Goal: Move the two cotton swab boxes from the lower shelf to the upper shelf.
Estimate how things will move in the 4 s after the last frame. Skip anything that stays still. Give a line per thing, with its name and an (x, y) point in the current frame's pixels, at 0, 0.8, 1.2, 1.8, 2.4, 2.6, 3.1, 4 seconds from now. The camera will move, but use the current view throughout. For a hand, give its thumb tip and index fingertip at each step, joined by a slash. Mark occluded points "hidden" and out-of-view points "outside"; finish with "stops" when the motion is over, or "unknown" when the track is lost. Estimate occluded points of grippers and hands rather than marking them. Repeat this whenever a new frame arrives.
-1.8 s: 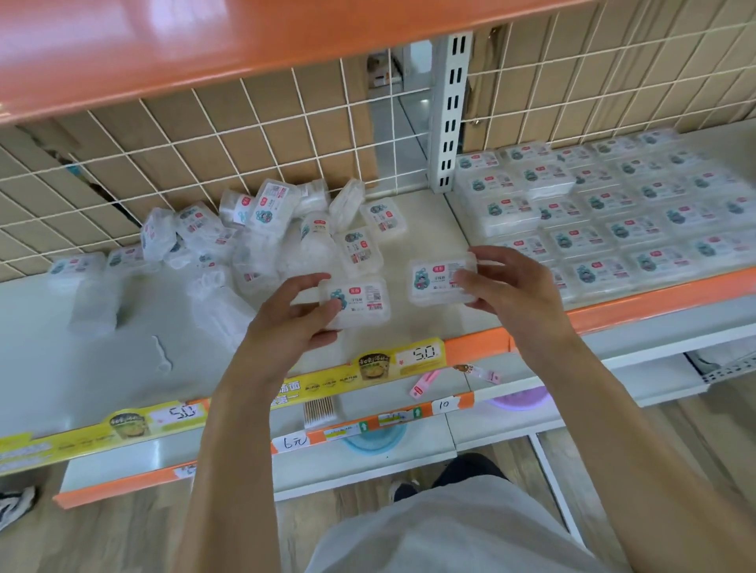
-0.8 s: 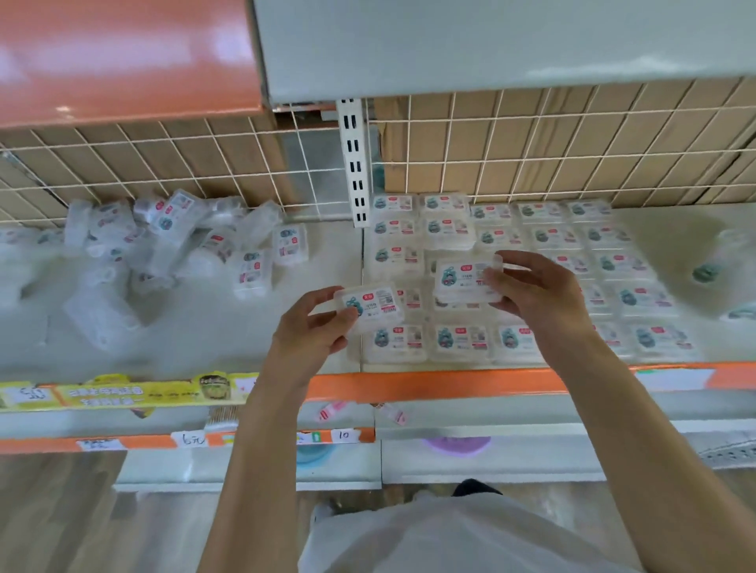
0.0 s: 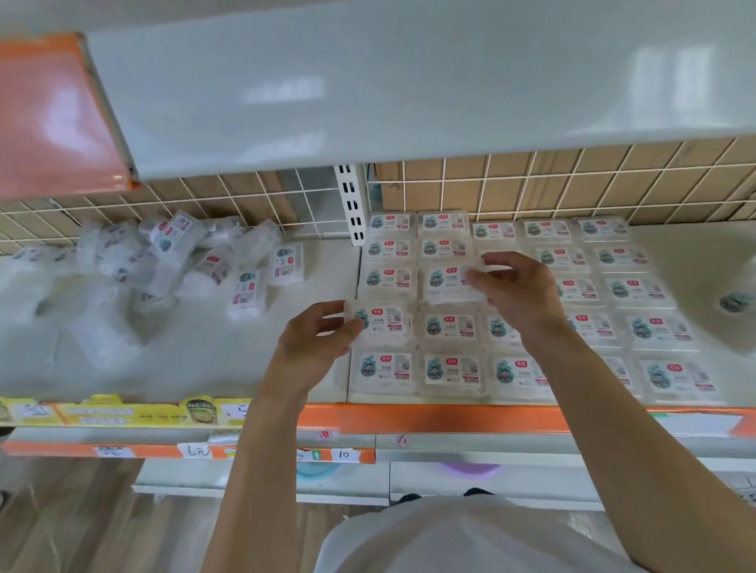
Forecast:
clear cotton swab box: (246, 292) (246, 292) (246, 292) (246, 292) (246, 292) (246, 292) (246, 292) (244, 314)
left hand: (359, 318)/(351, 305) (362, 319)/(365, 303) (365, 314)/(367, 299) (318, 331)/(316, 322) (182, 356)/(181, 340) (147, 336)/(151, 319) (156, 288)/(134, 262) (83, 279)/(104, 310)
right hand: (467, 267)/(479, 254) (470, 281)/(479, 269) (468, 291)/(469, 280) (397, 321)/(400, 288) (236, 365)/(240, 321) (201, 352)/(216, 308) (206, 338)/(230, 308) (209, 333)/(251, 307)

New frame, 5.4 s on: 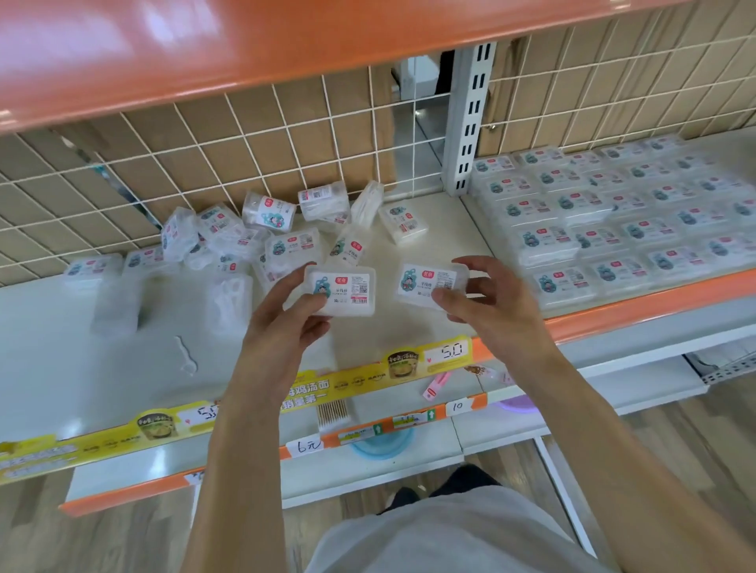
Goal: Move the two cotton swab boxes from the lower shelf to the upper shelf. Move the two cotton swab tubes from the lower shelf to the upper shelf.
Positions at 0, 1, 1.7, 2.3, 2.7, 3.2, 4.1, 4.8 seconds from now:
clear cotton swab box: (340, 291) (572, 272) (570, 269) stops
clear cotton swab box: (430, 285) (644, 236) (598, 229) (593, 231) (607, 228) stops
left hand: (322, 296)/(313, 265) (572, 280)/(540, 266) (569, 276)/(537, 259) (555, 277)/(537, 259) (557, 270)/(540, 259) (553, 270)/(536, 261) (451, 372)/(423, 356) (195, 495)/(183, 468)
right hand: (435, 291)/(451, 265) (685, 225)/(676, 204) (637, 213)/(627, 197) (629, 217)/(625, 205) (649, 218)/(643, 203) (642, 243)/(628, 223) (536, 360)/(495, 318) (288, 456)/(271, 410)

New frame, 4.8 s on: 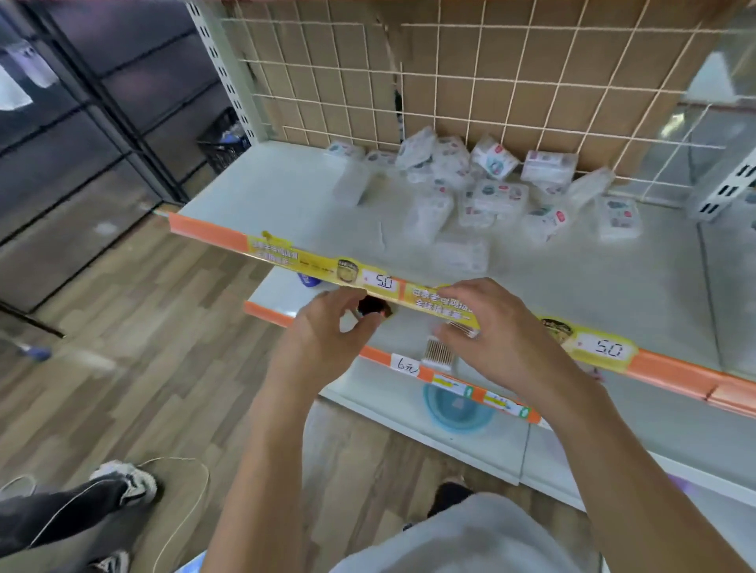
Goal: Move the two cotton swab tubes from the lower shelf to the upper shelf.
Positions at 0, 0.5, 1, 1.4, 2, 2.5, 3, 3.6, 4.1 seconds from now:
clear cotton swab tube: (351, 185) (351, 185) (351, 185) (351, 185) (398, 177) (435, 202) (440, 222) (493, 272) (708, 392)
clear cotton swab tube: (546, 223) (546, 223) (546, 223) (546, 223) (543, 226) (526, 235) (519, 251) (559, 329) outside
left hand: (375, 312)/(370, 295) (346, 239)/(341, 226) (339, 179)/(329, 168) (371, 177)/(355, 170) (400, 173)/(412, 178) (422, 179)/(450, 200) (444, 195)/(464, 210) (502, 271)/(508, 264) (736, 409)/(745, 377)
right hand: (439, 329)/(439, 294) (420, 250)/(428, 224) (434, 230)/(450, 212) (474, 223)/(492, 209) (528, 205)/(558, 227) (504, 224)/(518, 224) (521, 231)/(512, 233) (552, 317)/(582, 312) outside

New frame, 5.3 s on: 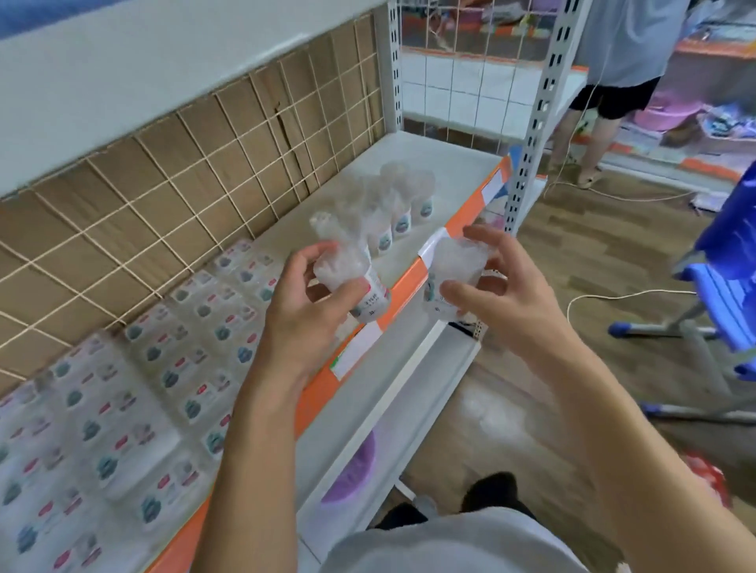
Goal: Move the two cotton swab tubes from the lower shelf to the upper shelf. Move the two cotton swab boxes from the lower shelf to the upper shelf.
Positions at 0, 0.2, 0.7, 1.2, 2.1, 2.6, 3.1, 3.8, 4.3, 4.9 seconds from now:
clear cotton swab tube: (352, 284) (349, 233) (324, 167) (289, 162) (297, 207) (305, 205) (310, 203) stops
clear cotton swab tube: (454, 279) (451, 217) (398, 111) (334, 138) (327, 188) (326, 192) (330, 192) stops
left hand: (362, 285)/(344, 247) (358, 236)/(334, 202) (327, 173)/(298, 138) (301, 166)/(264, 145) (294, 196)/(283, 189) (298, 202)/(294, 193) (304, 199)/(297, 192) (305, 195)/(291, 192) (313, 201)/(298, 199) (367, 313)/(338, 315)
right hand: (446, 285)/(463, 229) (448, 224)/(453, 177) (399, 123)/(391, 85) (337, 150)/(315, 122) (330, 185)/(306, 175) (328, 187)/(316, 185) (333, 187)/(318, 187) (328, 167)/(317, 167) (356, 168)/(334, 162) (392, 258)/(352, 256)

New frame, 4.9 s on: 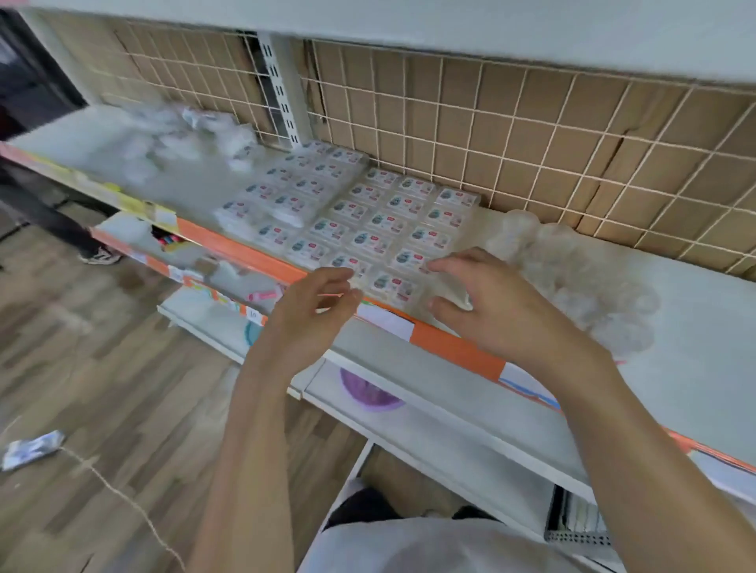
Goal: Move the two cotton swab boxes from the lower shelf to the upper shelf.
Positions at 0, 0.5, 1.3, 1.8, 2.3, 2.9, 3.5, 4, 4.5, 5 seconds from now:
clear cotton swab box: hidden (139, 149) (139, 149) (139, 149) (139, 149) (140, 147) (125, 146) (124, 148) (130, 151) (132, 154)
left hand: (358, 289)/(357, 270) (177, 298)/(179, 280) (70, 207)/(75, 195) (80, 164)/(86, 156) (106, 143)/(116, 132) (129, 150)/(128, 136) (103, 129)/(118, 143) (103, 137)/(118, 138) (111, 144)/(125, 141) (114, 147)/(129, 138)
right hand: (429, 300)/(427, 265) (221, 297)/(224, 267) (100, 208)/(110, 187) (97, 172)/(114, 157) (118, 181)/(139, 162) (134, 154)/(137, 158) (125, 161)/(151, 148) (135, 155)/(160, 153) (136, 155)/(153, 152) (128, 155)/(143, 147)

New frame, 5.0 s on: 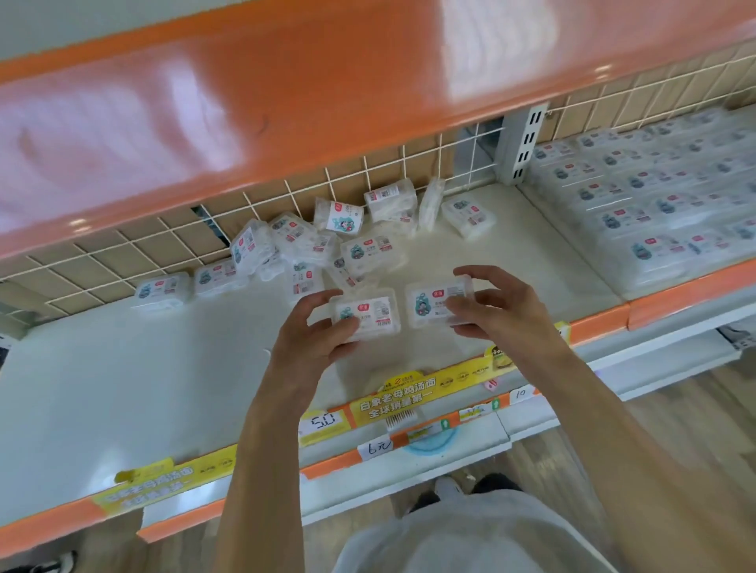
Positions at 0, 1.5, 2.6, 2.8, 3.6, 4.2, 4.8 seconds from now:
clear cotton swab box: (365, 315) (743, 270) (703, 238) stops
clear cotton swab box: (439, 301) outside outside outside (744, 154) (643, 132) (631, 134)
left hand: (356, 322)/(345, 296) (752, 264)/(729, 243) (720, 224)/(689, 217) (708, 228)/(678, 206) (712, 198)/(696, 188) (720, 177)/(702, 164) (699, 171)/(686, 157)
right hand: (449, 302)/(454, 275) outside outside outside outside (672, 117)/(666, 113) (661, 126)/(656, 115)

